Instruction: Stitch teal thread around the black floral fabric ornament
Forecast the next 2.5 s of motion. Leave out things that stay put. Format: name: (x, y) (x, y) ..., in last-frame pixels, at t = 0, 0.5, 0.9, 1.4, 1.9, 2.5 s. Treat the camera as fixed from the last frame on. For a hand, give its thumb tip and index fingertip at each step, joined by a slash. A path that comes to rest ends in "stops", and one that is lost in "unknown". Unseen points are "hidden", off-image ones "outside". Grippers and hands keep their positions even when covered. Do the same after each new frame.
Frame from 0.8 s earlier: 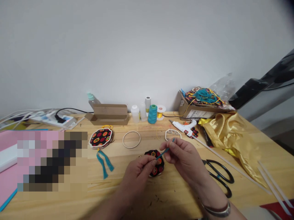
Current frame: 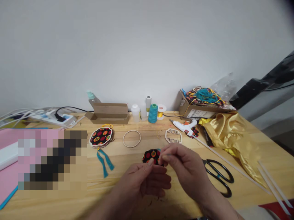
teal thread bundle: (156, 164) (152, 174) (148, 179) (142, 180) (142, 183) (141, 177)
left hand: (157, 161)/(167, 172) (154, 158)/(160, 164) (151, 150)/(154, 154) (152, 150)/(154, 157) (153, 153)/(151, 166) (149, 152)/(149, 162)
right hand: (166, 155)/(165, 163) (155, 188)/(151, 204) (147, 216)/outside (155, 157)/(151, 164) (149, 150)/(149, 153) (147, 143)/(149, 148)

